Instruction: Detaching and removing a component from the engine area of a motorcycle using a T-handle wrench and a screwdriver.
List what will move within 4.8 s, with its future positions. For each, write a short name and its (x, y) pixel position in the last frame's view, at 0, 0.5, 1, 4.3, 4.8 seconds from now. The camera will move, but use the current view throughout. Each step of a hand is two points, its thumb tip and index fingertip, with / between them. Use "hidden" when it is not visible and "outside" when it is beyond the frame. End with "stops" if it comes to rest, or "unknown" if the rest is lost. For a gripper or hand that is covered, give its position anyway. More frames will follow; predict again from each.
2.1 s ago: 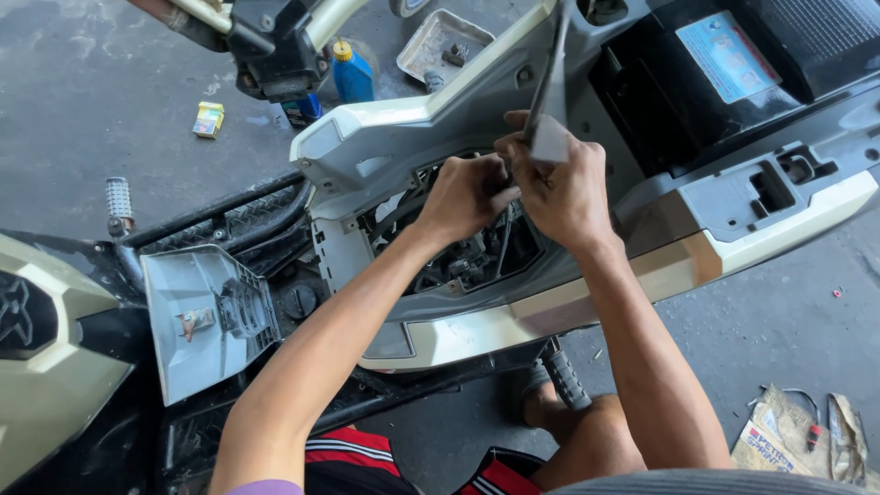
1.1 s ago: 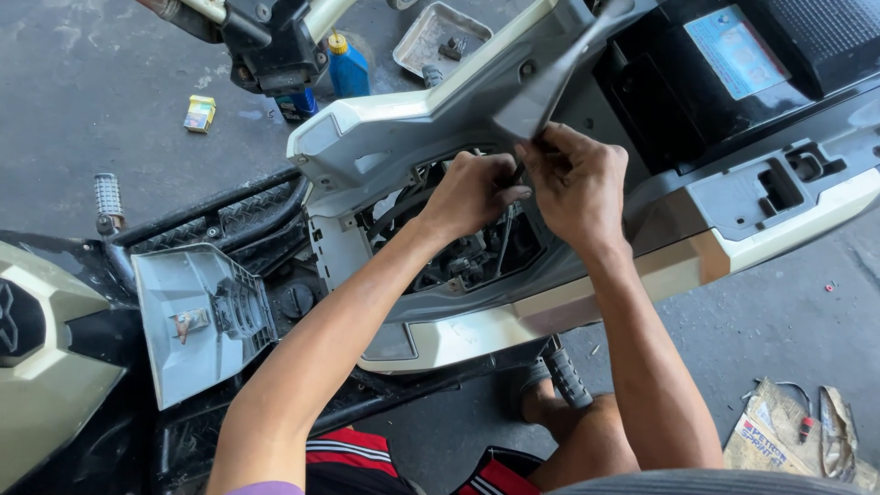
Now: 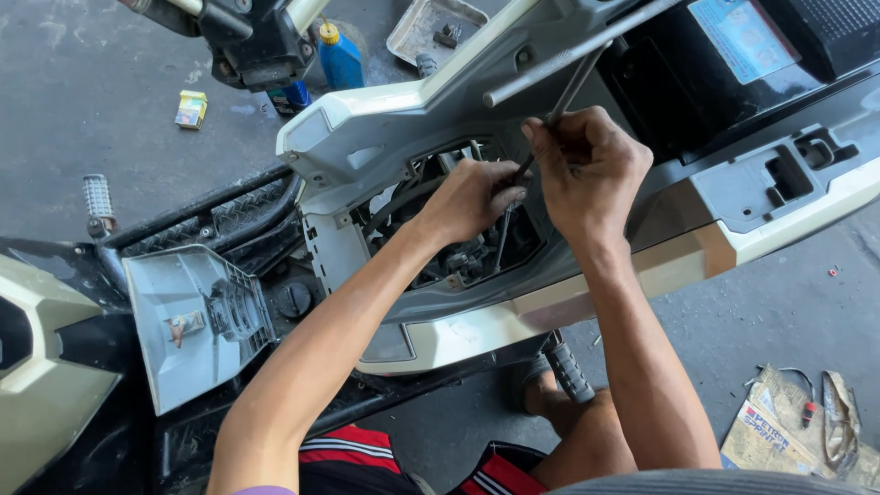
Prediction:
metal T-handle wrench: (564, 100) (554, 132) (564, 99) hidden hidden
left hand: (523, 193)/(526, 194) (526, 182)/(509, 195) (520, 188)/(529, 186) outside unknown
right hand: (533, 121)/(549, 127) (527, 127)/(557, 150) (530, 135)/(526, 110) unknown

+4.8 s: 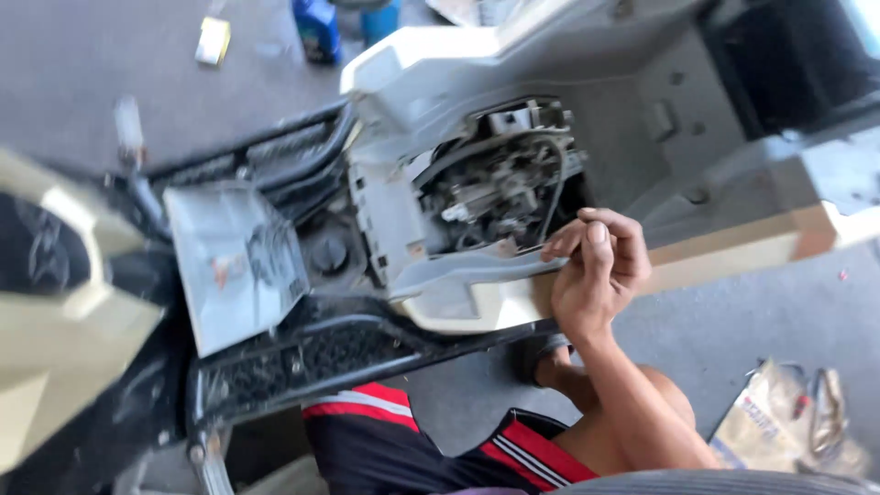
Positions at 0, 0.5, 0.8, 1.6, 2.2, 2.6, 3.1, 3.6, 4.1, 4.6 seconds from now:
blue-handled screwdriver: hidden hidden (531, 172) (541, 192) (523, 213) (503, 232) (550, 186) (491, 221) (510, 217) (527, 180)
right hand: (597, 229)/(580, 214) (786, 113)/(794, 89) (739, 129)/(764, 88) (730, 129)/(770, 81) (728, 130)/(768, 84) (737, 130)/(770, 85) (709, 129)/(752, 80) (706, 136)/(751, 87) (716, 137)/(753, 93) (699, 132)/(747, 78)

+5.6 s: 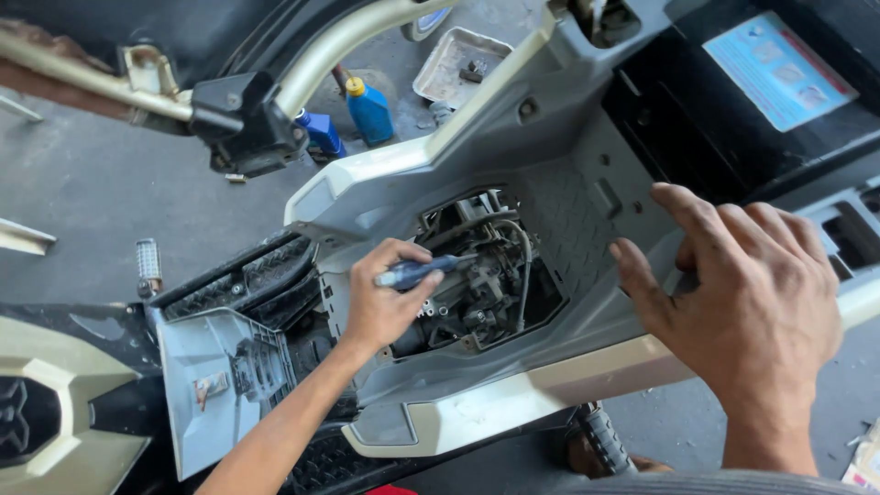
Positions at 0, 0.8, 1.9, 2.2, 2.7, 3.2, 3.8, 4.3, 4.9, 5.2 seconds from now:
blue-handled screwdriver: (429, 268) (467, 219) (451, 234) (446, 238) (441, 239) (441, 240) (446, 242) (453, 261) (304, 320) (293, 388)
left hand: (441, 277)/(430, 261) (445, 227)/(452, 229) (435, 222)/(416, 230) (444, 245)/(415, 238) (440, 244)/(416, 238) (435, 244)/(420, 234) (446, 254)/(408, 249) (450, 268)/(429, 261) (300, 352)/(308, 328) (299, 439)/(282, 392)
right hand: (613, 248)/(665, 184) (607, 245)/(658, 183) (608, 254)/(663, 185) (612, 250)/(663, 186) (616, 249)/(666, 188) (619, 250)/(664, 188) (611, 244)/(661, 184) (611, 234)/(671, 177) (651, 230)/(678, 188) (650, 228)/(704, 212)

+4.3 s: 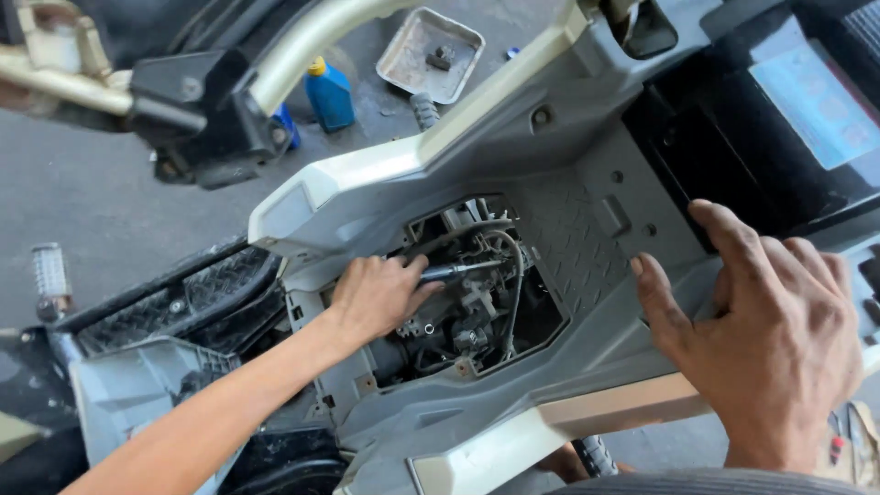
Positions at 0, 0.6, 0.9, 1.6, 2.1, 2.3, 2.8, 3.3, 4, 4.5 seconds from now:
blue-handled screwdriver: (440, 272) (281, 357) (261, 428) (256, 468) hidden hidden hidden hidden hidden hidden
left hand: (438, 281)/(413, 272) (278, 398)/(284, 364) (270, 486)/(248, 434) outside/(237, 489) outside/(242, 464) outside/(264, 470) (515, 269)/(507, 234) (514, 255)/(517, 245) (481, 271)/(509, 240) (490, 268)/(511, 237)
right hand: (636, 260)/(700, 202) (667, 253)/(698, 211) (647, 242)/(703, 229) (636, 257)/(682, 205) (632, 258)/(678, 207) (634, 257)/(678, 210) (639, 246)/(682, 218) (646, 248)/(687, 220) (647, 249)/(681, 219) (637, 245)/(684, 207)

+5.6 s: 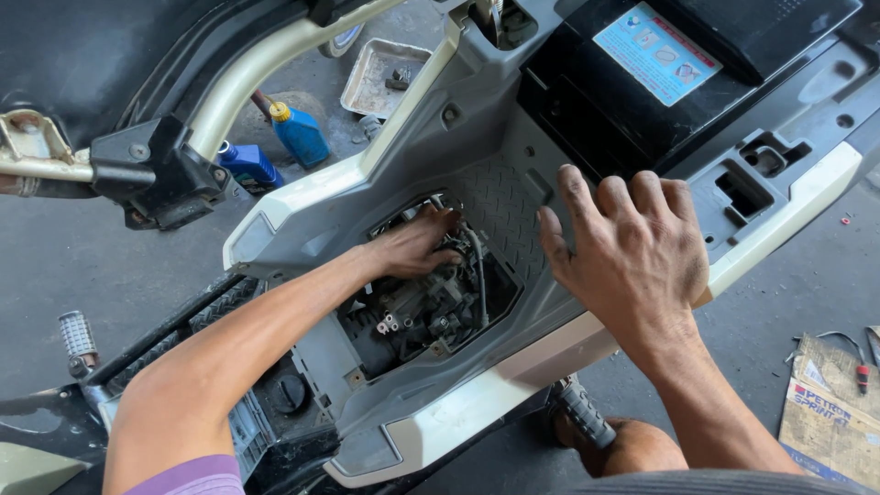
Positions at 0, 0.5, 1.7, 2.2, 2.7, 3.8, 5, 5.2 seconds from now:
left hand: (460, 258)/(459, 229) (462, 260)/(465, 232) (468, 250)/(470, 227) (472, 250)/(469, 229) (447, 250)/(467, 226) (400, 357)/(375, 321) (398, 333)/(388, 315) (396, 335)/(385, 319)
right hand: (540, 208)/(569, 167) (535, 207)/(565, 167) (530, 215)/(558, 187) (534, 211)/(561, 181) (545, 216)/(568, 193) (418, 322)/(409, 282) (443, 307)/(438, 288) (444, 304)/(444, 291)

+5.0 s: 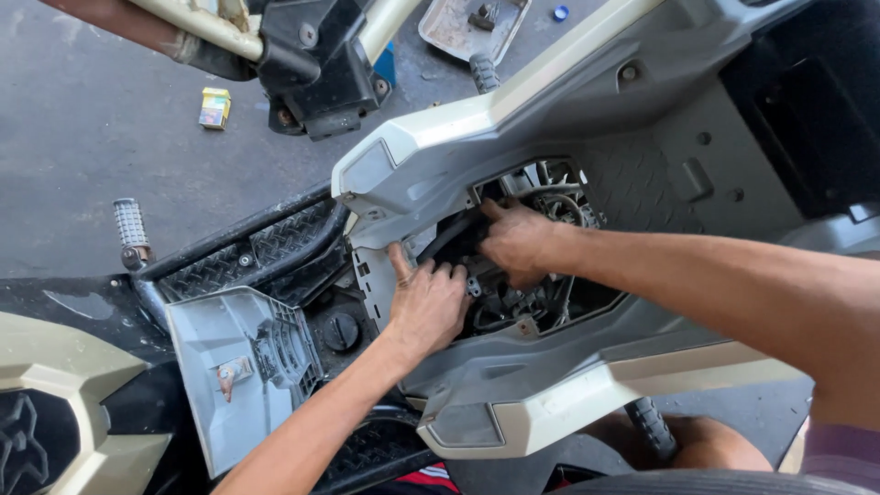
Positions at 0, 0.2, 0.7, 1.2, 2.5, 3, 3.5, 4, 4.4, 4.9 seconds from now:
left hand: (466, 297)/(457, 276) (470, 301)/(460, 281) (470, 295)/(458, 282) (472, 296)/(458, 279) (473, 303)/(448, 293) stops
right hand: (513, 280)/(508, 259) (512, 276)/(513, 262) (516, 273)/(511, 257) (501, 265)/(500, 252) (485, 251)/(487, 256) (490, 257)/(488, 252) (499, 272)/(491, 252) (503, 269)/(497, 254) (574, 301)/(512, 226) (531, 258)/(503, 246)

